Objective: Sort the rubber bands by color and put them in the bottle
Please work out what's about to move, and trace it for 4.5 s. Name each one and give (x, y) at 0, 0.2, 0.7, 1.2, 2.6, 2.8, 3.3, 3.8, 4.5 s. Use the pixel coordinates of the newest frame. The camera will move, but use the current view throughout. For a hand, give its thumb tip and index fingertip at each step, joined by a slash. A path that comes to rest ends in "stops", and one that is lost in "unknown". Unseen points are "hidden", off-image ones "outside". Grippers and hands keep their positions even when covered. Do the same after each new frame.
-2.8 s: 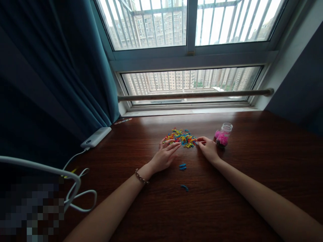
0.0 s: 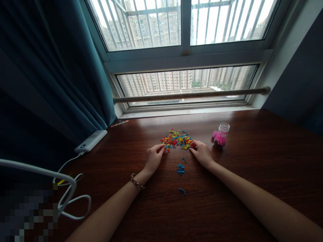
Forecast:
blue rubber band: (166, 147) (167, 147) (172, 152) hidden hidden hidden hidden hidden hidden
blue rubber band: hidden hidden (194, 141) (182, 156) hidden hidden hidden hidden hidden
left hand: (165, 147)/(167, 146) (166, 147)/(167, 147) (169, 150)/(170, 150) (173, 156)/(176, 154) (172, 155)/(175, 155) (167, 150)/(170, 151) (169, 153)/(173, 149) (169, 153)/(174, 149) (174, 157)/(177, 155)
right hand: (191, 148)/(191, 148) (192, 147)/(192, 148) (195, 142)/(194, 143) (187, 157)/(182, 157) (186, 150)/(181, 148) (186, 150)/(182, 148) (190, 145)/(184, 142) (187, 157)/(182, 157) (183, 151)/(180, 146)

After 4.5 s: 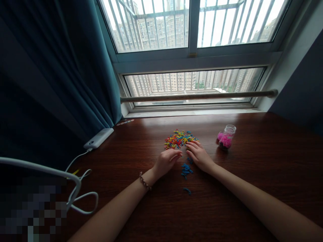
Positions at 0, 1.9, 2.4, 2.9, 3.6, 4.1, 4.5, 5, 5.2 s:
blue rubber band: hidden hidden hidden hidden (179, 147) (182, 147) (186, 162) hidden hidden
left hand: (180, 157)/(182, 154) (162, 146)/(166, 142) (166, 146)/(170, 142) (167, 149)/(174, 144) (167, 145)/(167, 145) (168, 145)/(169, 145) (164, 142)/(161, 147) (171, 151)/(171, 150) (170, 148)/(170, 148)

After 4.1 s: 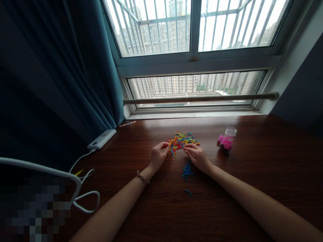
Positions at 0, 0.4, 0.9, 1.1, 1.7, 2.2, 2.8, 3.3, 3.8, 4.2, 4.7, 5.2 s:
blue rubber band: (184, 149) (188, 163) hidden hidden hidden hidden hidden hidden hidden hidden hidden hidden
blue rubber band: hidden hidden hidden (172, 149) (178, 157) (179, 163) stops
left hand: (170, 147)/(170, 146) (166, 144)/(163, 148) (173, 153)/(173, 152) (172, 150)/(172, 150) (178, 156)/(179, 156) (172, 151)/(175, 150) (169, 150)/(175, 146) (167, 146)/(167, 145) (167, 146)/(170, 145) (169, 147)/(170, 145) (183, 163)/(184, 163) (179, 157)/(181, 159)
right hand: (187, 151)/(182, 150) (188, 152)/(188, 162) (191, 146)/(189, 156) (191, 146)/(189, 156) (198, 141)/(194, 139) (194, 146)/(190, 140) (195, 145)/(190, 141) (197, 144)/(192, 143) (198, 144)/(193, 142) (200, 144)/(194, 140) stops

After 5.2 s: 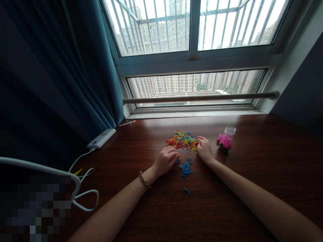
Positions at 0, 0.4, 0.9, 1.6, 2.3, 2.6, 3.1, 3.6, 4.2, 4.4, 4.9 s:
blue rubber band: hidden hidden hidden hidden (193, 134) (188, 159) (189, 160) (189, 160) hidden hidden hidden
left hand: (178, 156)/(179, 158) (177, 161)/(176, 162) (180, 163)/(180, 164) (174, 143)/(175, 138) (169, 139)/(171, 136) (167, 139)/(168, 138) (171, 141)/(170, 140) (172, 141)/(172, 142) (187, 158)/(183, 159) (183, 151)/(181, 155) (171, 143)/(177, 141)
right hand: (200, 143)/(195, 139) (197, 145)/(190, 145) (196, 146)/(191, 149) (191, 137)/(188, 136) (197, 129)/(194, 135) (186, 144)/(184, 151) (196, 134)/(194, 136) (196, 134)/(193, 136) (194, 135)/(192, 138) (197, 133)/(195, 135) (188, 143)/(187, 152)

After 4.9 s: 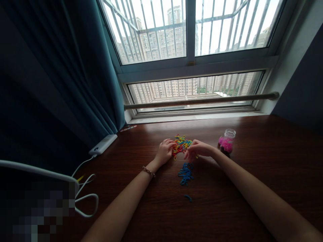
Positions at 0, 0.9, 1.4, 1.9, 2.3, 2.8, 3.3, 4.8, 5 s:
blue rubber band: hidden hidden hidden hidden hidden hidden hidden (174, 146) (182, 152)
left hand: (172, 147)/(177, 145) (177, 148)/(178, 148) (174, 146)/(176, 148) (165, 146)/(170, 146) (168, 147)/(174, 146) (168, 147)/(173, 146) (168, 147)/(173, 146) (174, 147)/(175, 146) (181, 153)/(183, 153)
right hand: (188, 148)/(188, 156) (186, 144)/(183, 146) (191, 137)/(186, 140) (186, 143)/(184, 151) (184, 147)/(181, 144) (184, 147)/(182, 146) (184, 146)/(181, 143) (189, 140)/(189, 139) (191, 140)/(189, 140)

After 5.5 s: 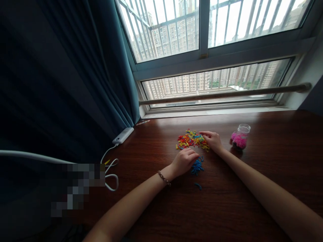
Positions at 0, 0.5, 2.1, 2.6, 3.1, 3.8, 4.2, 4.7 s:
left hand: (198, 158)/(200, 159) (196, 165)/(198, 163) unknown
right hand: (202, 135)/(199, 133) (202, 149)/(200, 151) (200, 159)/(198, 161) (203, 154)/(198, 150) (200, 159)/(195, 160) (207, 137)/(202, 134) (208, 137)/(202, 134) (207, 136)/(205, 136)

